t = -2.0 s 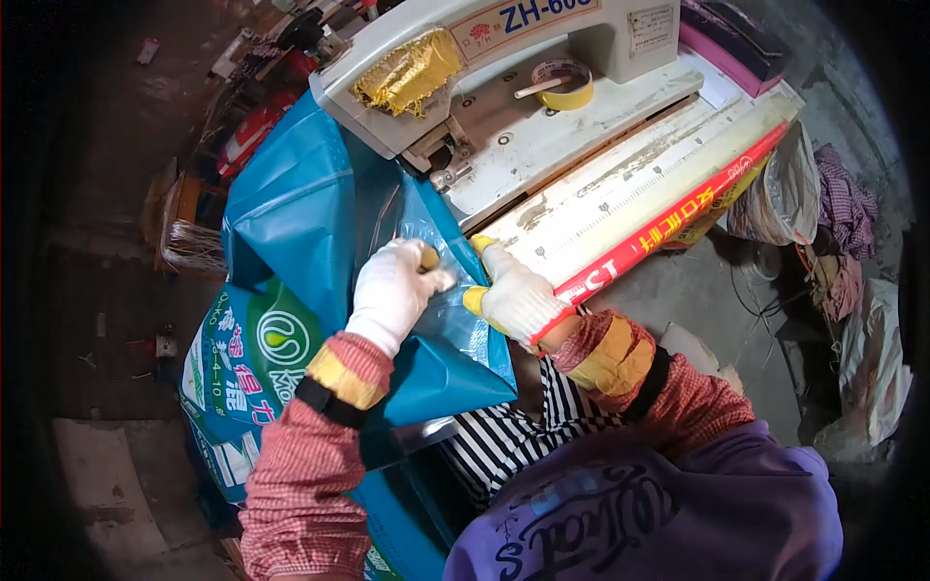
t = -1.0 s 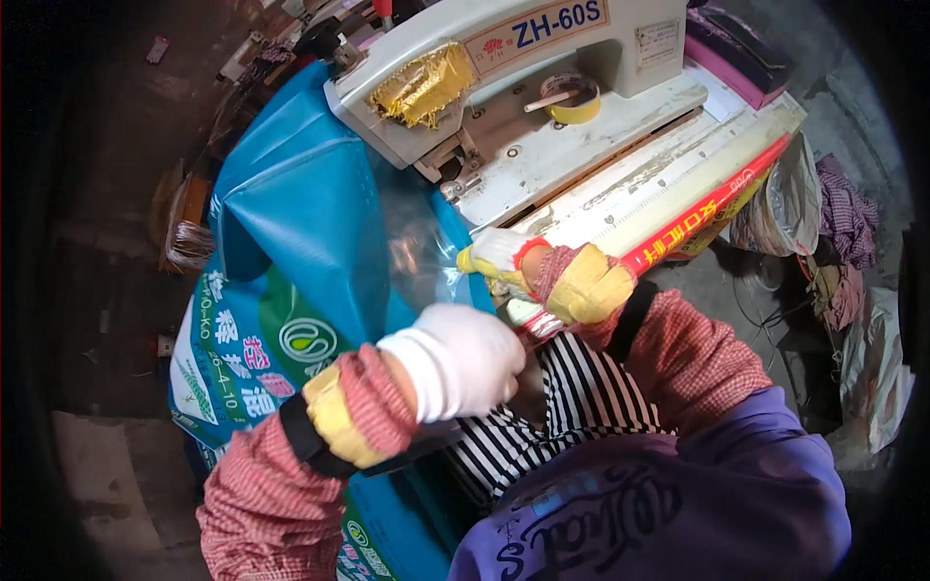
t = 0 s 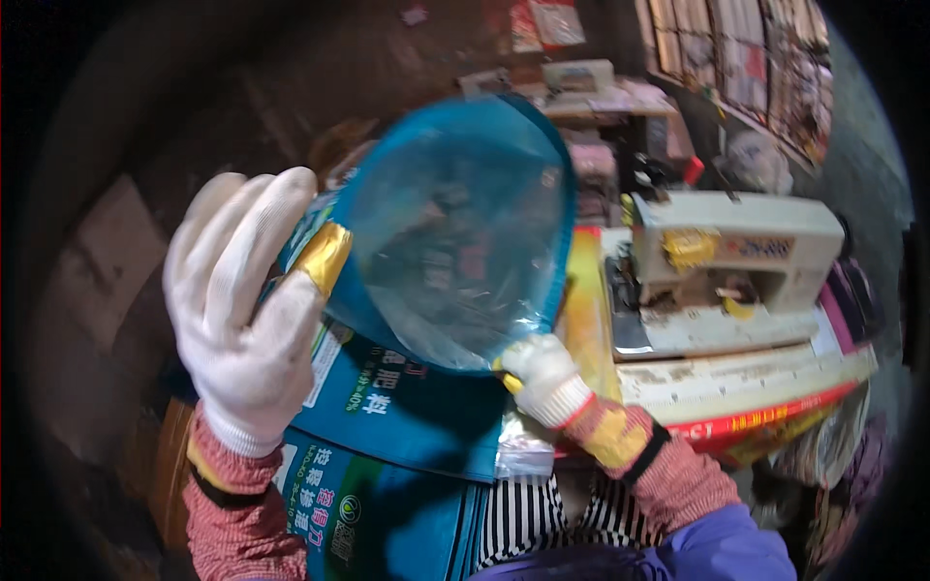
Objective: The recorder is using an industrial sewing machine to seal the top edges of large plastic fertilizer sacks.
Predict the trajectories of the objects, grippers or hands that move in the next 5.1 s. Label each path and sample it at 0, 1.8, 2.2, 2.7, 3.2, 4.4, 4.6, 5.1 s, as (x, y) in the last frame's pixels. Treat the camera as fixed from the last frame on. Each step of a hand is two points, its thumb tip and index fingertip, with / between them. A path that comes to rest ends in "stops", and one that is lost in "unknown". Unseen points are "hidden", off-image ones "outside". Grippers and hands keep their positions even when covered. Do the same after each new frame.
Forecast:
teal fertilizer sack with clear liner: (421, 240) (468, 403) (452, 412) (380, 425) (369, 402) (337, 455) (337, 454) (304, 523)
left hand: (322, 278)/(323, 255) (367, 525)/(366, 504) (375, 555)/(372, 545) (360, 559)/(365, 571) (395, 562)/(396, 566) (361, 568)/(358, 568) (364, 566)/(360, 564) outside
right hand: (518, 372)/(511, 364) outside outside (523, 490)/(515, 480) (500, 398)/(504, 391) (481, 384)/(463, 357) (481, 385)/(459, 360) (438, 475)/(431, 467)

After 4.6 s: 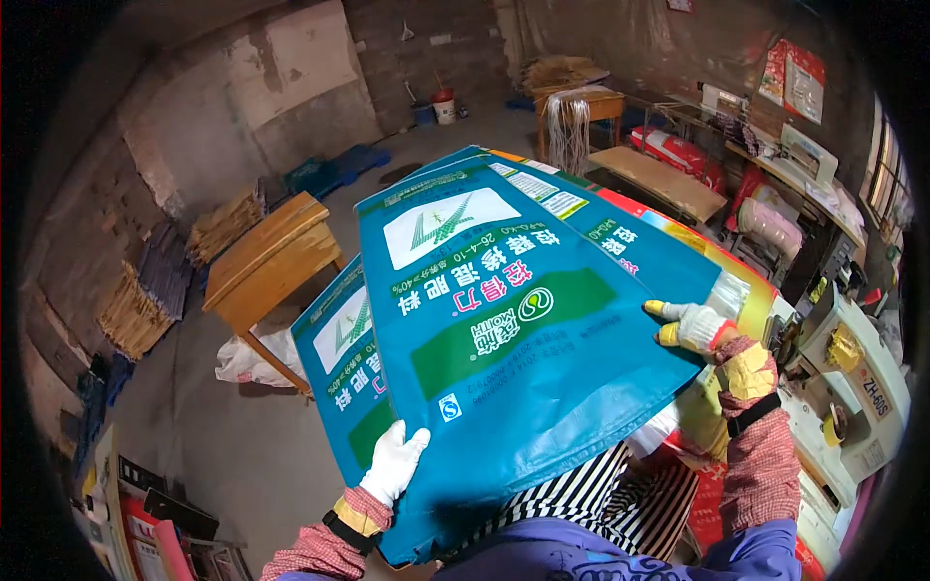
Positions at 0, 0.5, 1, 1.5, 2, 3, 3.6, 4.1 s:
teal fertilizer sack with clear liner: (491, 317) (425, 356) (419, 368) (495, 362) (499, 380) (517, 350) stops
teal fertilizer sack with clear liner: (607, 232) (607, 232) (607, 232) (607, 232) (607, 232) (607, 232) (617, 293) (619, 287)
left hand: (428, 432)/(419, 428) (357, 498)/(351, 498) (391, 508)/(379, 507) (408, 484)/(389, 486) (421, 501)/(402, 496) (426, 536)/(419, 528) (639, 418)/(649, 402) (635, 409)/(637, 405)
right hand: (660, 341)/(651, 311) (562, 394)/(555, 384) (560, 390)/(564, 377) (596, 427)/(584, 412) (541, 475)/(530, 463) outside (702, 461)/(700, 457) (676, 396)/(672, 402)

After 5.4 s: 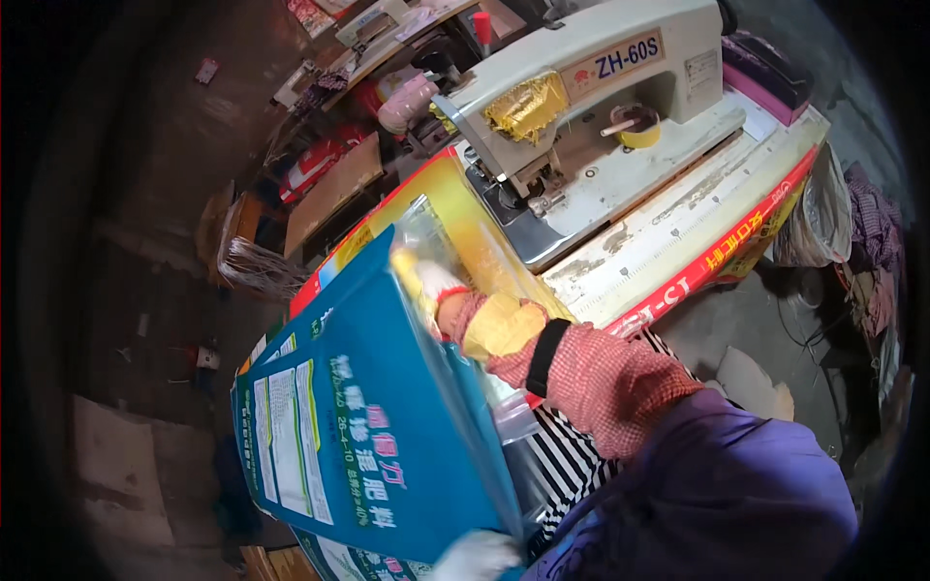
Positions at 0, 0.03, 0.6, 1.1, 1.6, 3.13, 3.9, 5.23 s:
teal fertilizer sack with clear liner: (363, 421) (373, 416) (391, 475) (375, 470) (390, 397) (503, 402) (485, 370) (356, 291)
left hand: (471, 571)/(478, 566) (525, 570)/(530, 568) (418, 327)/(416, 312) (317, 305)/(319, 300) (317, 171)/(320, 170) (471, 208)/(480, 201) (437, 177)/(437, 174) (434, 451)/(375, 436)
right hand: (390, 263)/(387, 290) (399, 243)/(392, 266) (387, 450)/(382, 409) (394, 453)/(396, 413) (518, 428)/(505, 420) (652, 342)/(634, 328) (579, 321)/(591, 330) (528, 253)/(520, 250)

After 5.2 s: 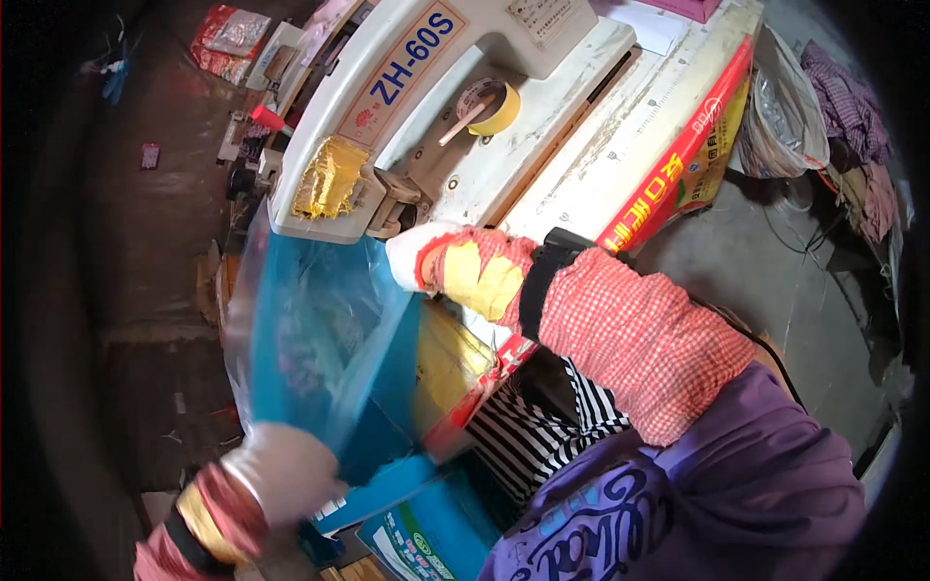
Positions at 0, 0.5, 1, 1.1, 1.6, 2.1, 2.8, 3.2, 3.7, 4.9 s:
teal fertilizer sack with clear liner: (320, 341) (344, 366) (346, 372) (347, 368) (337, 325) (324, 344) (345, 353) (329, 284) (352, 378) (306, 311)
left hand: (341, 500)/(305, 495) (469, 492)/(454, 491) (489, 490)/(476, 487) (495, 488)/(483, 483) (343, 415)/(330, 414) (467, 431)/(423, 424) (382, 514)/(371, 507) (406, 424)/(360, 399) (449, 514)/(444, 504) (470, 310)/(475, 299)
right hand: (429, 277)/(425, 273) (422, 391)/(416, 382) (446, 317)/(449, 300) (458, 323)/(460, 308) (455, 323)/(452, 315) (440, 325)/(442, 306) (431, 305)/(434, 282) (445, 254)/(441, 243) (416, 326)/(413, 301) (489, 356)/(493, 339)

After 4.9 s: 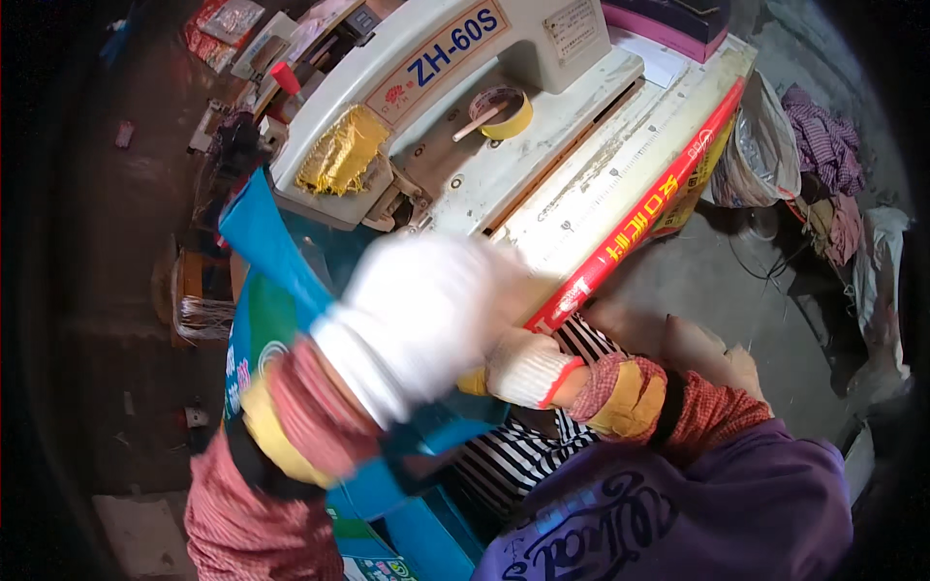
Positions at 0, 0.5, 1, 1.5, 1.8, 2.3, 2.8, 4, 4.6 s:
teal fertilizer sack with clear liner: (291, 298) (323, 369) (306, 379) (307, 384) (307, 382) (311, 378) (267, 318) (228, 360) (277, 432)
left hand: (490, 303)/(492, 293) (412, 422)/(403, 409) (385, 368)/(374, 367) (383, 366)/(368, 354) (394, 322)/(399, 313) (463, 436)/(438, 424) (411, 304)/(409, 294) (200, 437)/(199, 441) (323, 522)/(314, 506)
right hand: (481, 361)/(483, 345) (479, 394)/(486, 384) (419, 329)/(414, 326) (410, 302)/(394, 276) (457, 340)/(473, 307) (485, 359)/(497, 360) (433, 304)/(442, 317) (355, 347)/(351, 320) (424, 376)/(413, 364)

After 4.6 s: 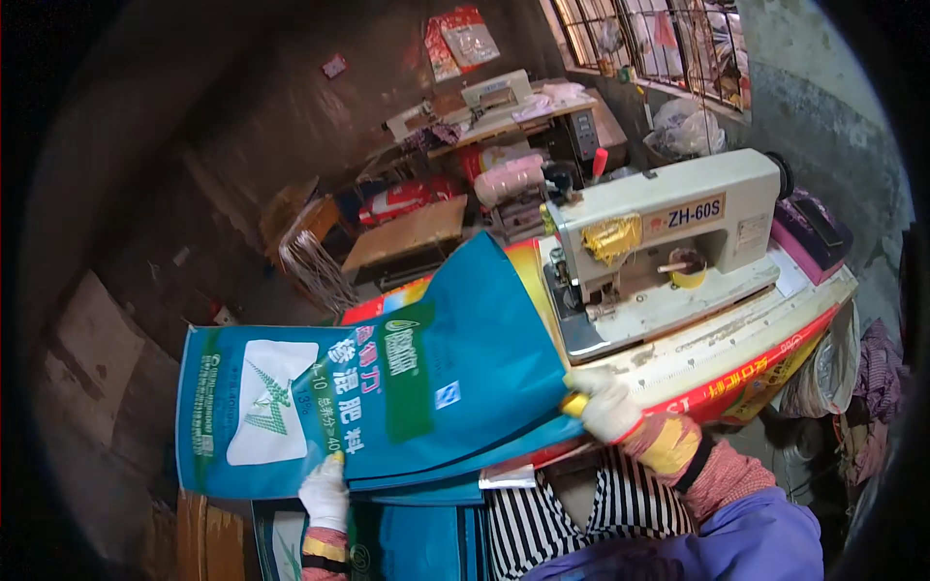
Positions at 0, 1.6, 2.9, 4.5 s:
teal fertilizer sack with clear liner: (385, 378) (344, 551) (364, 570) (361, 531)
teal fertilizer sack with clear liner: (424, 491) (424, 491) (424, 491) (375, 402)
left hand: (330, 474)/(334, 457) outside outside (481, 474)/(476, 470)
right hand: (562, 405)/(558, 393) (466, 475)/(459, 467) (555, 546)/(498, 540) (522, 425)/(516, 413)

